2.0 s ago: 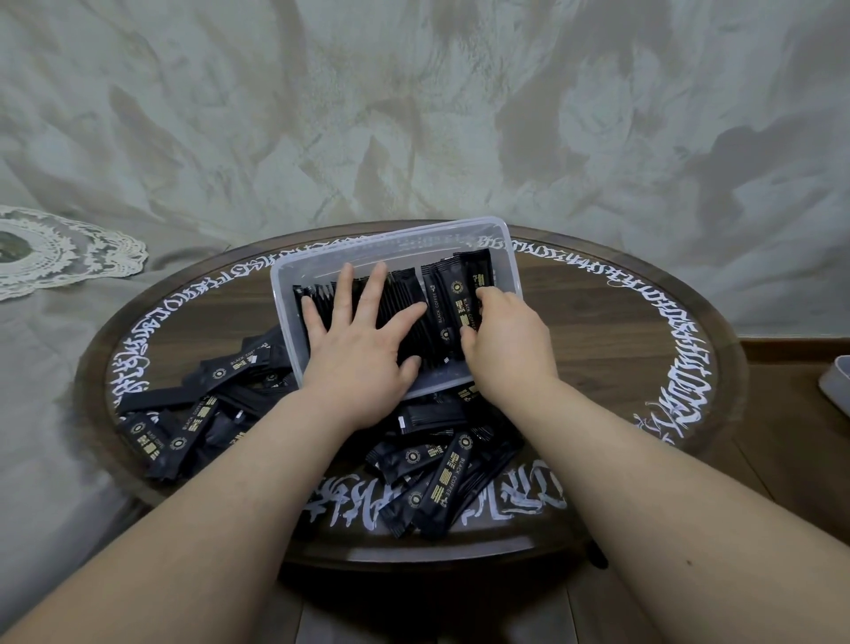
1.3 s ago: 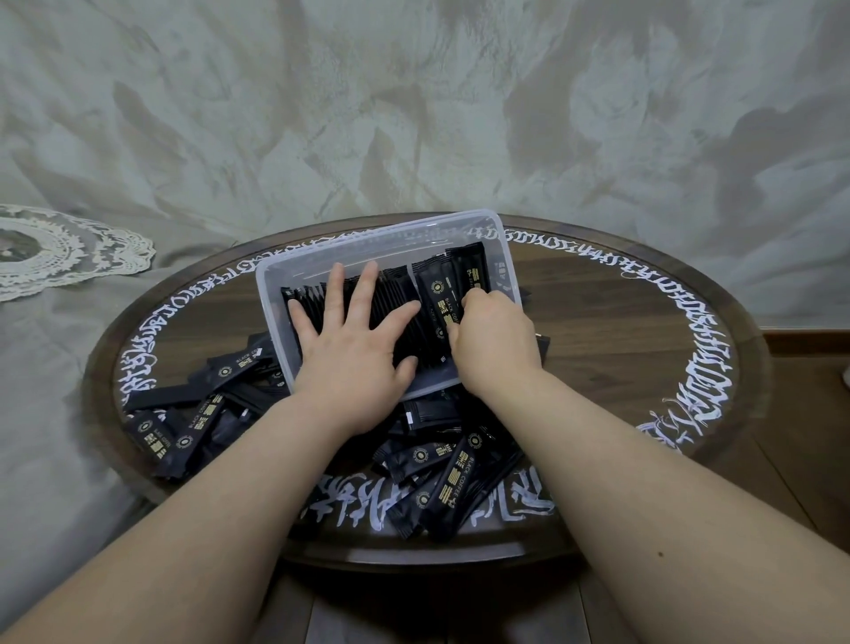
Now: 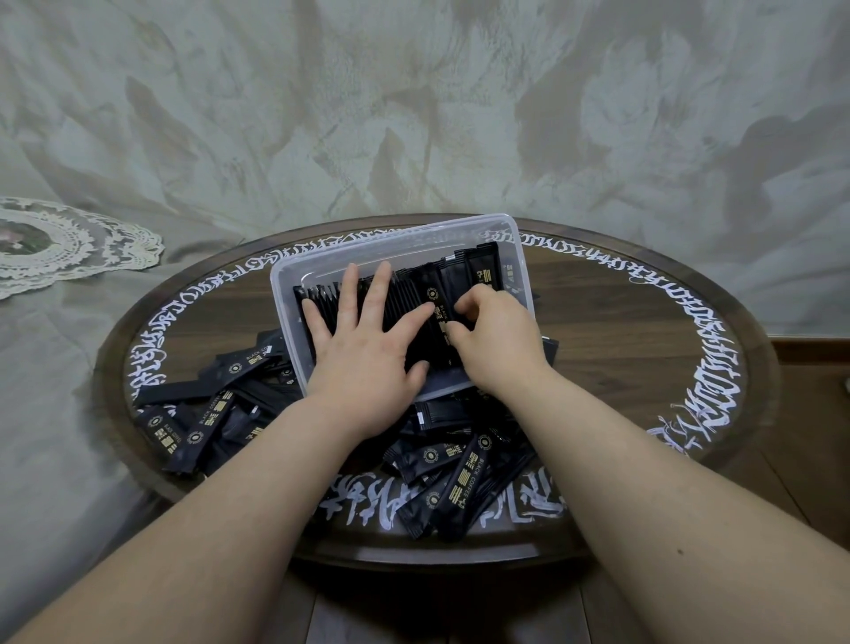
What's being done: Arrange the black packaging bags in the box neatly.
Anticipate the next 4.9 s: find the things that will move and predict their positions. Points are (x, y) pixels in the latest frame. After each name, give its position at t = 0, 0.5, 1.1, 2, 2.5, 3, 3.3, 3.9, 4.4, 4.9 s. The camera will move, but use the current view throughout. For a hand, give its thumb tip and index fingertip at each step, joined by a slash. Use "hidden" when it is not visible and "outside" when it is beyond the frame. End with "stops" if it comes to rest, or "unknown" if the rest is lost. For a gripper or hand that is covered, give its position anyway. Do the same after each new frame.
clear plastic box: (404, 312) (405, 312) (403, 312) (404, 314) (405, 313) (404, 313) (405, 313) (404, 313) (403, 315) (386, 317)
left hand: (427, 356)/(429, 294) (426, 358)/(433, 294) (426, 358)/(432, 295) (426, 359)/(433, 291) (426, 358)/(439, 296) (426, 358)/(437, 298) (426, 358)/(437, 297) (427, 358)/(438, 296) (426, 358)/(435, 294) (408, 360)/(412, 291)
right hand: (448, 317)/(456, 303) (444, 326)/(456, 290) (439, 332)/(453, 311) (446, 326)/(457, 304) (450, 323)/(458, 306) (460, 309)/(469, 315) (463, 307)/(475, 312) (458, 313)/(464, 317) (456, 315)/(464, 297) (437, 316)/(441, 303)

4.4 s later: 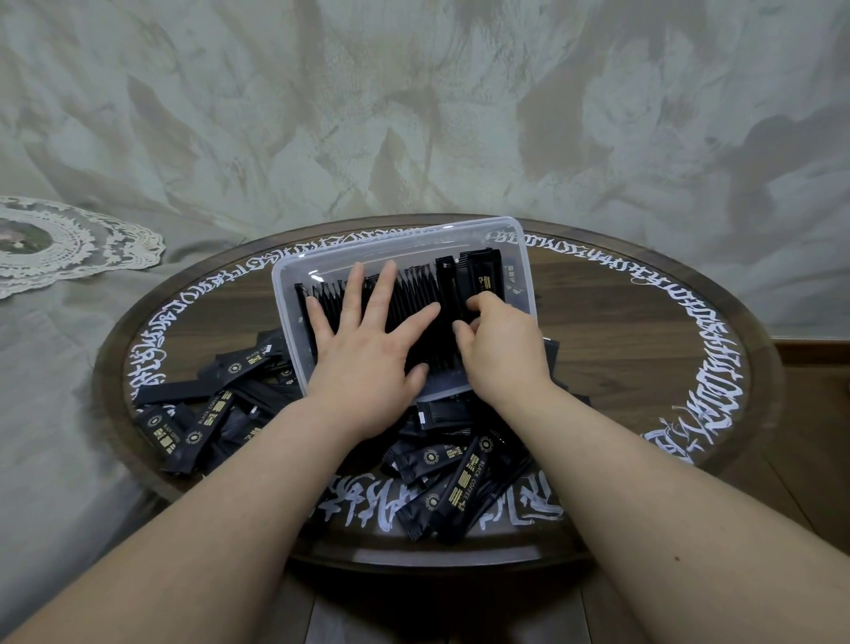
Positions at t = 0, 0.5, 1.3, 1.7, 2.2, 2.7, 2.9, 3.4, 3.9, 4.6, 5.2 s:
clear plastic box: (404, 315) (386, 317) (378, 324) stops
small bunch of black packets: (473, 288) (459, 288) (456, 294) (452, 298) (446, 297) stops
left hand: (426, 358)/(435, 294) (408, 360)/(413, 291) (411, 350)/(434, 295) (414, 347)/(433, 290) (414, 352)/(429, 291) (414, 352)/(430, 278) (415, 355)/(433, 290) (412, 357)/(427, 293) (410, 358)/(425, 294) (412, 357)/(427, 293) (416, 354)/(434, 291)
right hand: (457, 315)/(465, 297) (438, 317)/(442, 303) (446, 336)/(435, 307) (459, 339)/(460, 286) (441, 334)/(453, 306) (450, 336)/(460, 292) (452, 337)/(459, 301) (449, 318)/(454, 310) (451, 326)/(449, 308) (442, 322)/(452, 302) (451, 320)/(457, 310)

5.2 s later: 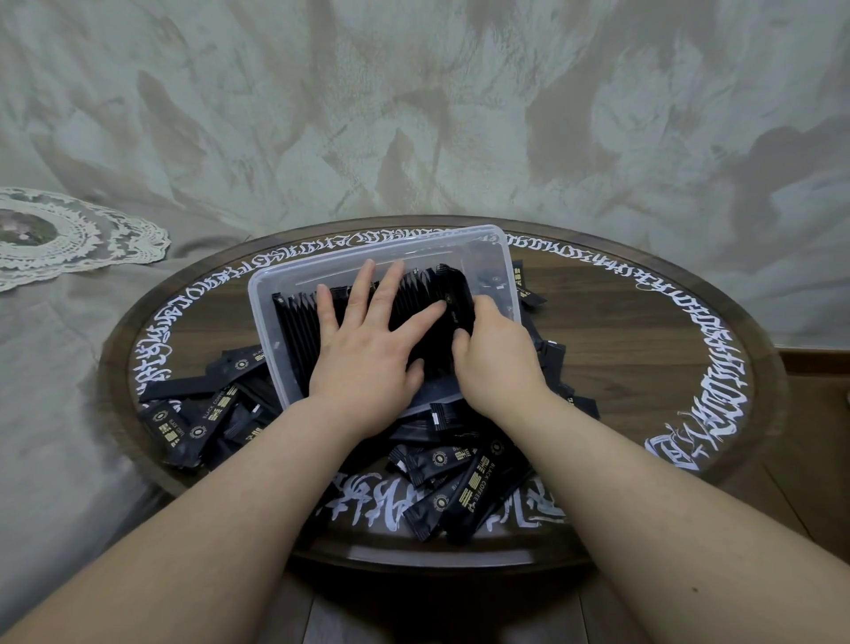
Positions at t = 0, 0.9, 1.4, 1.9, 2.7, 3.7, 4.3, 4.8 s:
left hand: (424, 355)/(443, 293) (422, 357)/(443, 292) (421, 356)/(443, 291) (423, 353)/(443, 289) (410, 356)/(429, 292) (415, 348)/(430, 279) (433, 362)/(443, 292) (441, 347)/(448, 283)
right hand: (460, 322)/(465, 312) (467, 325)/(469, 299) (469, 318)/(468, 316) (469, 317)/(469, 298) (456, 352)/(463, 287) (472, 327)/(456, 305) (512, 317)/(508, 317) (513, 319)/(511, 317)

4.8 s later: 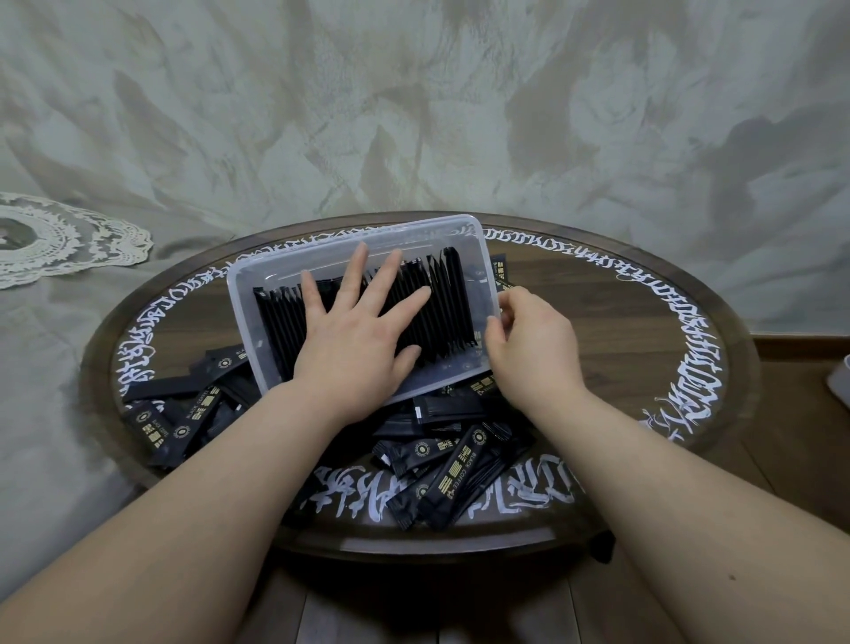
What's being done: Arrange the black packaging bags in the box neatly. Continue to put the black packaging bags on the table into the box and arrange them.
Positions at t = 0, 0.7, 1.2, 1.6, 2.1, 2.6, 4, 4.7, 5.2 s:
clear plastic box: (365, 315) (380, 316) (397, 304) (409, 298) (415, 298) (419, 297) stops
black packet with gold lettering: hidden hidden hidden hidden hidden hidden (362, 259) (360, 314) (360, 314)
black packet with gold lettering: hidden hidden hidden hidden hidden hidden (434, 264) (451, 269) (429, 305)
black packet with back seam: hidden hidden hidden hidden hidden hidden (410, 253) (404, 314) (404, 314)
long black packet: hidden hidden hidden hidden hidden hidden (434, 390) (434, 452) (434, 452)
left hand: (422, 340)/(427, 277) (318, 316)/(301, 244) (296, 347)/(288, 302) (313, 330)/(309, 286) (328, 332)/(309, 276) (330, 328)/(310, 274) (335, 329)/(324, 276) stops
right hand: (492, 311)/(490, 309) (510, 310)/(509, 309) (504, 323)/(526, 286) (469, 489)/(442, 385) (453, 459)/(435, 378) (462, 424)/(431, 374) (405, 285)/(402, 283) (443, 274)/(459, 291) (425, 285)/(438, 270)

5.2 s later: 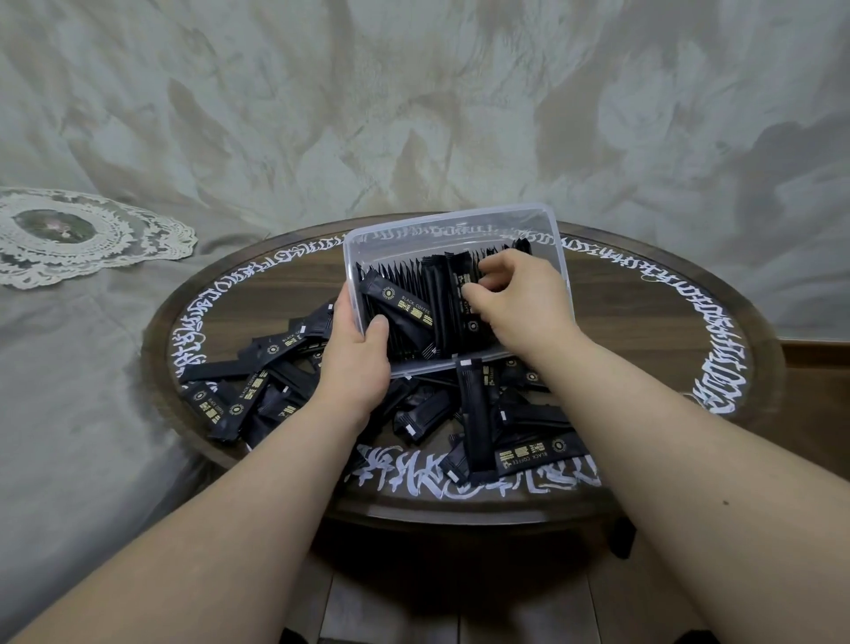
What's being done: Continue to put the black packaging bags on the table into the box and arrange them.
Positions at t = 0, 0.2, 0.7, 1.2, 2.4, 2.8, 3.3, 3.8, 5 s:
black packet with gold lettering: (466, 297) (486, 299) stops
long black packet: (475, 417) (475, 417) (486, 455) (527, 284) (522, 291) hidden hidden hidden hidden
slim black packet: hidden hidden hidden hidden hidden hidden (454, 310) (531, 257) (554, 266)
right hand: (462, 280)/(473, 266) (457, 349)/(505, 348) (448, 428)/(502, 417) (517, 273)/(526, 287) (513, 301)/(511, 294) (489, 301)/(495, 302) (461, 328)/(477, 332) (541, 286)/(546, 289) (560, 261)/(569, 279)

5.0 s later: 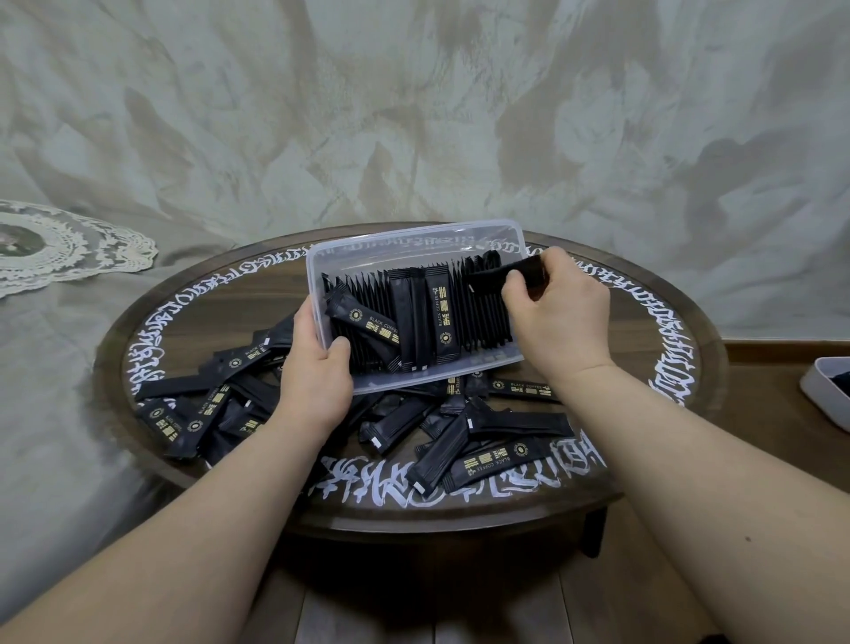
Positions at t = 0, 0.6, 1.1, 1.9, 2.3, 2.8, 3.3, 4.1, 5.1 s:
slim black packet: (510, 275) (470, 293) (475, 291) (473, 294) hidden hidden hidden hidden hidden
black packet with gold lettering: (421, 317) (421, 317) (421, 317) (421, 317) (424, 310) (470, 288) (465, 296) stops
right hand: (516, 270)/(525, 287) (476, 299)/(481, 286) (467, 306)/(475, 299) (468, 319)/(466, 295) (404, 331)/(443, 333) (477, 304)/(483, 317) (476, 309)/(483, 323) (473, 312)/(481, 324) (463, 315)/(460, 296)

